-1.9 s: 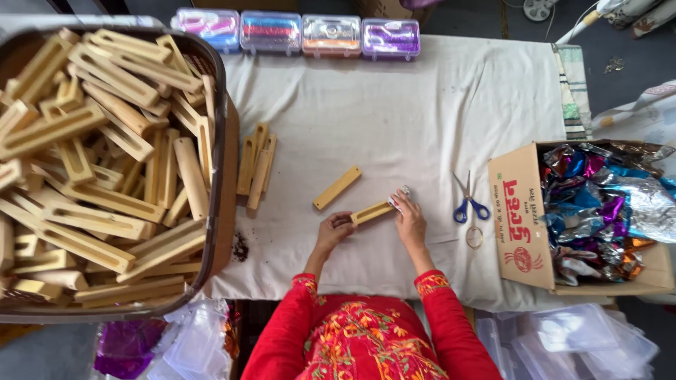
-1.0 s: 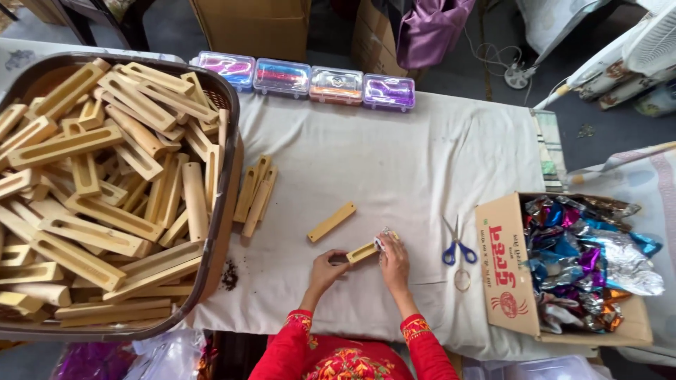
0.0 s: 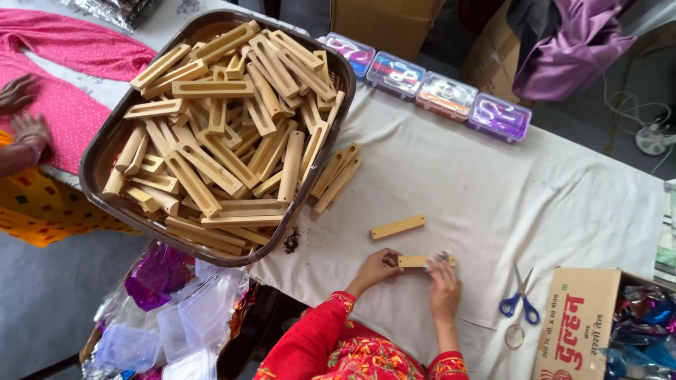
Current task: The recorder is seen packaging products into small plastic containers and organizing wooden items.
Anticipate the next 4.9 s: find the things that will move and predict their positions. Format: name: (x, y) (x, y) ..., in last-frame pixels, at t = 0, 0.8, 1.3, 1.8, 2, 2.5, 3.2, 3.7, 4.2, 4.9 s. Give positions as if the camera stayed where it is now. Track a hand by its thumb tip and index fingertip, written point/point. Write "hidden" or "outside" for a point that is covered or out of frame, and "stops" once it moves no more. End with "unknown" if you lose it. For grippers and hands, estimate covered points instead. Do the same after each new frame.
slotted wooden block: (425, 262) (425, 261) (425, 263) (425, 260) (428, 260) (426, 254) (435, 260) (441, 265) stops
small crumpled wiping cloth: (439, 260) (427, 261) (447, 265) (451, 258) (429, 259) (448, 249) (422, 261) (431, 267) (456, 262) (422, 267)
left hand: (402, 271)/(400, 256) (399, 270)/(400, 255) (403, 272)/(402, 258) (405, 264)/(402, 260) (406, 263)/(403, 261) (404, 253)/(403, 258) (408, 264)/(408, 262) (412, 273)/(412, 261) stops
right hand: (436, 276)/(430, 259) (421, 274)/(419, 258) (442, 278)/(441, 261) (445, 267)/(442, 249) (429, 269)/(429, 253) (445, 259)/(444, 245) (425, 270)/(420, 257) (435, 276)/(430, 266) (449, 272)/(447, 258) (429, 282)/(426, 267)

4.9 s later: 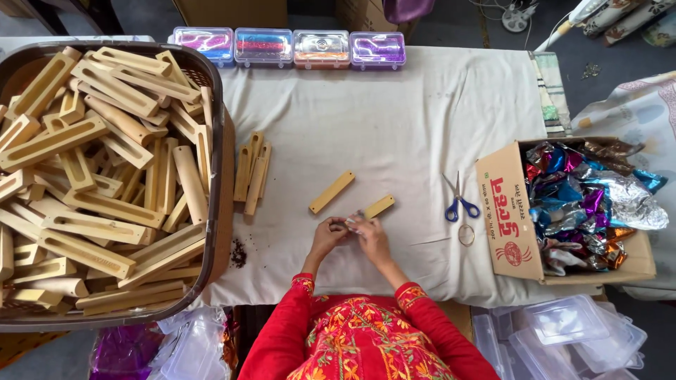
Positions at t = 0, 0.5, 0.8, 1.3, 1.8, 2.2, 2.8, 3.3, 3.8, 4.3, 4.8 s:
slotted wooden block: (372, 210) (369, 212) (366, 214) (368, 212) (360, 211) (360, 211) (358, 211) (362, 213) stops
small crumpled wiping cloth: (355, 221) (365, 212) (385, 199) (367, 209) (368, 207) (381, 201) (373, 205) (340, 224) (367, 211) (384, 202) (385, 202)
right hand: (367, 231)/(357, 219) (368, 226)/(358, 211) (383, 209)/(380, 195) (368, 218)/(360, 206) (367, 214)/(362, 200) (382, 207)/(378, 196) (370, 209)/(371, 199) (342, 231)/(337, 219) (366, 215)/(363, 207) (381, 203)/(382, 194) (381, 207)/(381, 196)

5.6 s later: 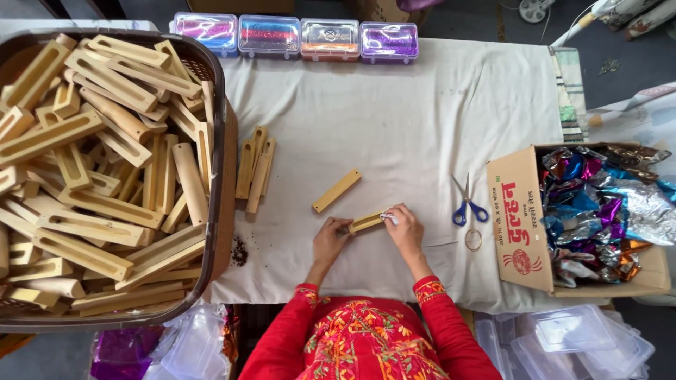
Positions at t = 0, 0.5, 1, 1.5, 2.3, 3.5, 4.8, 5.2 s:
small crumpled wiping cloth: (389, 216) (381, 222) (376, 211) (370, 218) (391, 208) (362, 216) (391, 196) (363, 211)
right hand: (386, 217)/(388, 213) (379, 223)/(379, 214) (380, 222)/(372, 207) (369, 224)/(365, 213) (387, 211)/(388, 206) (366, 229)/(358, 220) (393, 217)/(382, 198) (372, 230)/(355, 216)

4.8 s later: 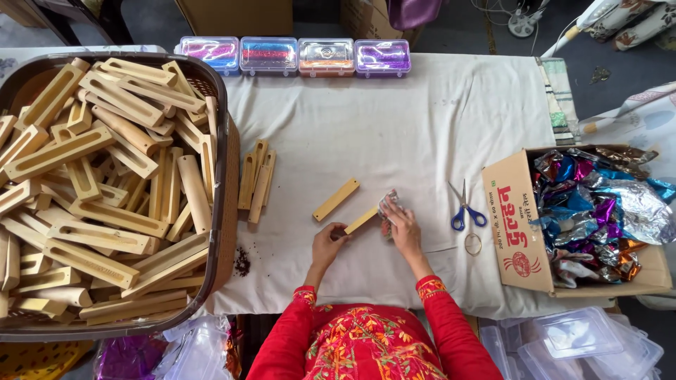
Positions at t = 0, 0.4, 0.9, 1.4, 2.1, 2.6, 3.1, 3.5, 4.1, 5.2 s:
small crumpled wiping cloth: (388, 202) (361, 217) (366, 223) (360, 229) (387, 222) (371, 214) (366, 220) (374, 217) (359, 232) (382, 218)
right hand: (391, 222)/(379, 204) (371, 235)/(353, 221) (363, 235)/(357, 226) (363, 239)/(355, 229) (388, 239)/(386, 226) (379, 233)/(367, 222) (375, 237)/(364, 224) (376, 230)/(369, 216) (370, 242)/(361, 230) (385, 221)/(385, 211)

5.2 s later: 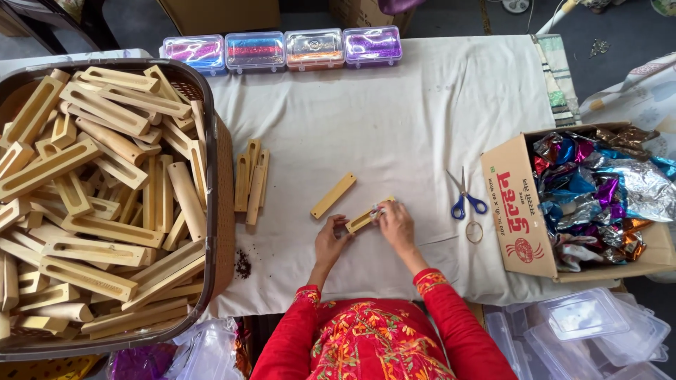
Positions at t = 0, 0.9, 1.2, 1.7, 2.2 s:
small crumpled wiping cloth: (379, 211) (388, 201) (364, 224) (368, 222) (344, 229)
right hand: (383, 214)/(382, 204) (388, 207)/(380, 196) (365, 234)/(359, 223) (365, 228)/(361, 224) (360, 241)/(343, 228)

